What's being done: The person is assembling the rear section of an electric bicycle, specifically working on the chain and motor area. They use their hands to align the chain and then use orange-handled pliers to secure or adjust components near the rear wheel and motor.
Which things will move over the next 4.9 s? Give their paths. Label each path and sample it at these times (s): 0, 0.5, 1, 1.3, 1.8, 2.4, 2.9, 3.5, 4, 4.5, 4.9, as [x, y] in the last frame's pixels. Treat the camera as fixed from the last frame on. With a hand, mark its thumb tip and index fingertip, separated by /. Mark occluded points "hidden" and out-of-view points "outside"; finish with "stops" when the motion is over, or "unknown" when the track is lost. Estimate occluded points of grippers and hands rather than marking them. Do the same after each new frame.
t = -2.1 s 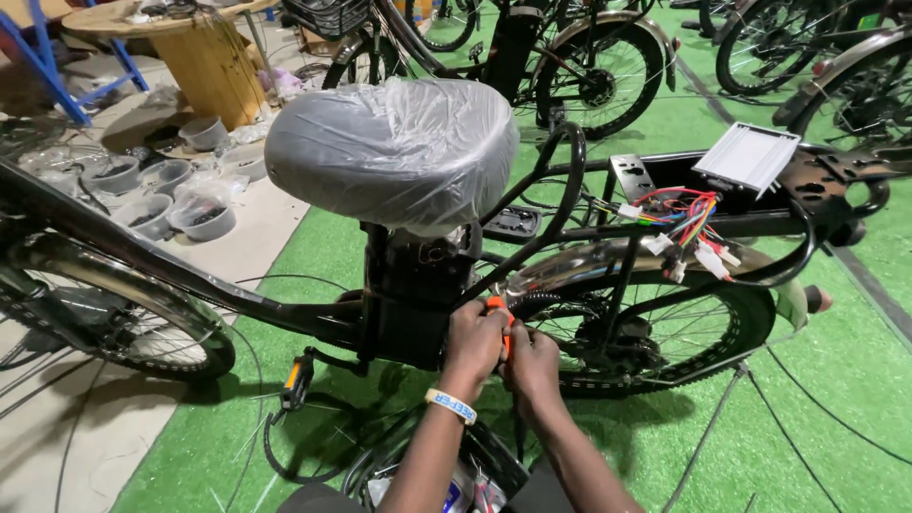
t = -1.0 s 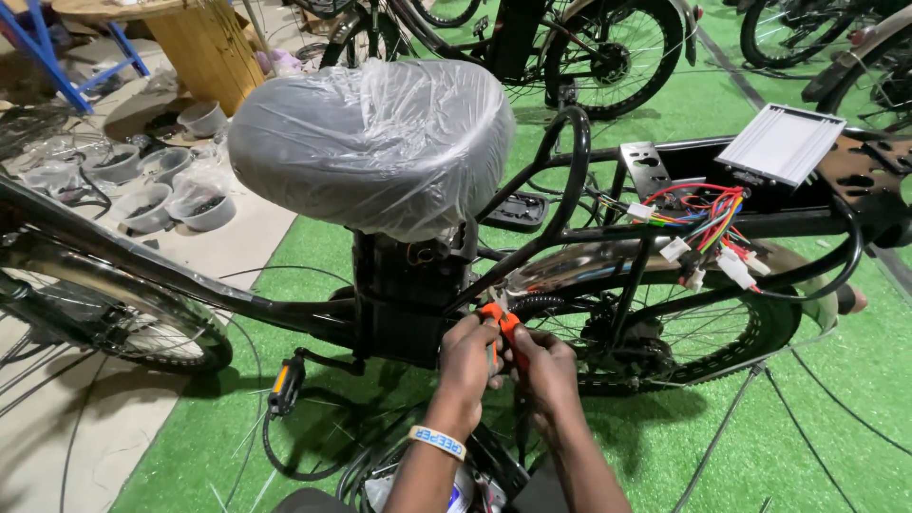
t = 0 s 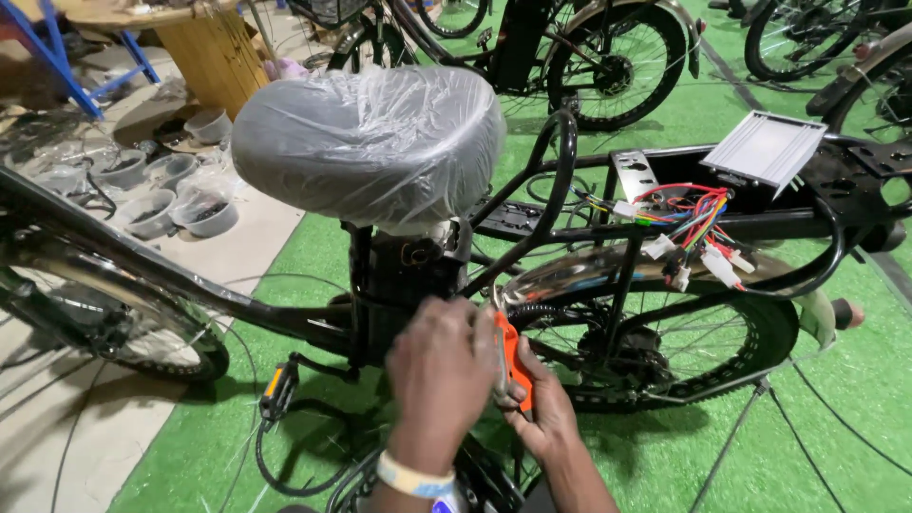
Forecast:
orange-handled pliers: [509, 352] [513, 346] [505, 347] [504, 351] [496, 341] [500, 333] [497, 336] [494, 331] [499, 335] [530, 381] [515, 390]
left hand: [494, 325]/[476, 306] [508, 282]/[519, 271] [487, 321]/[473, 280] [502, 325]/[474, 284] [507, 331]/[470, 278] [492, 341]/[467, 281] [487, 344]/[472, 285] [481, 345]/[471, 282] [481, 345]/[475, 281] [456, 325]/[447, 298] [492, 350]/[520, 366]
right hand: [523, 336]/[507, 350] [519, 334]/[505, 341] [519, 336]/[501, 332] [510, 335]/[497, 332] [510, 325]/[486, 319] [494, 317]/[489, 317] [485, 318]/[489, 327] [473, 315]/[480, 324] [500, 332]/[474, 342] [522, 368]/[513, 381] [508, 407]/[505, 392]

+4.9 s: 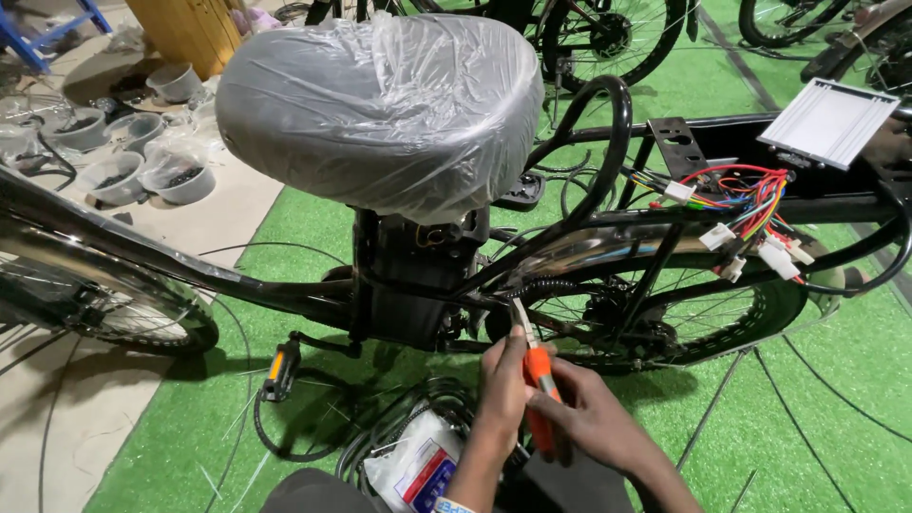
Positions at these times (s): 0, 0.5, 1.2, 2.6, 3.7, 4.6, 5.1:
orange-handled pliers: [540, 375] [462, 364] [436, 315] [509, 307] [501, 313] [502, 302] [503, 301]
left hand: [516, 333]/[544, 349] [490, 337]/[463, 335] [450, 294]/[441, 289] [500, 315]/[515, 331] [489, 287]/[513, 285] [513, 286]/[518, 293] [510, 281]/[522, 286]
right hand: [535, 394]/[529, 377] [531, 287]/[531, 298] [531, 265]/[529, 287] [545, 303]/[542, 300] [488, 345]/[513, 333] [502, 282]/[524, 337] [521, 283]/[536, 338]

